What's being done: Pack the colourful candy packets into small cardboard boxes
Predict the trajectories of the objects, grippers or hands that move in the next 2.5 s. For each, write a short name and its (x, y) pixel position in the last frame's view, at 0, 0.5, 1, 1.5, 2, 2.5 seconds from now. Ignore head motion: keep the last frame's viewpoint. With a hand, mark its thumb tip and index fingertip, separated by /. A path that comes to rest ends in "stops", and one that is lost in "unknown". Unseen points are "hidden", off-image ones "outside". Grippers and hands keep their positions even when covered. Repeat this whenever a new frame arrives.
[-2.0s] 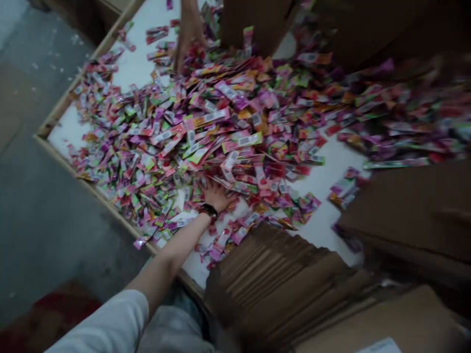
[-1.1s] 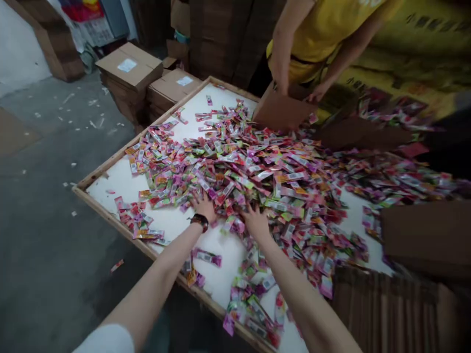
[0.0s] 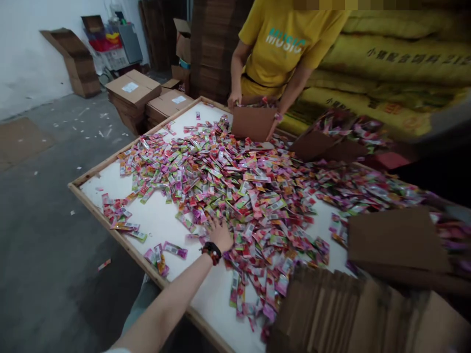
small cardboard box with white label: hidden outside (208, 288) (143, 231) (153, 226) (145, 231)
left hand: (233, 237)/(227, 218) outside (143, 227)/(148, 219) (114, 186)/(114, 191) (127, 207)/(125, 215) (145, 226)/(162, 202)

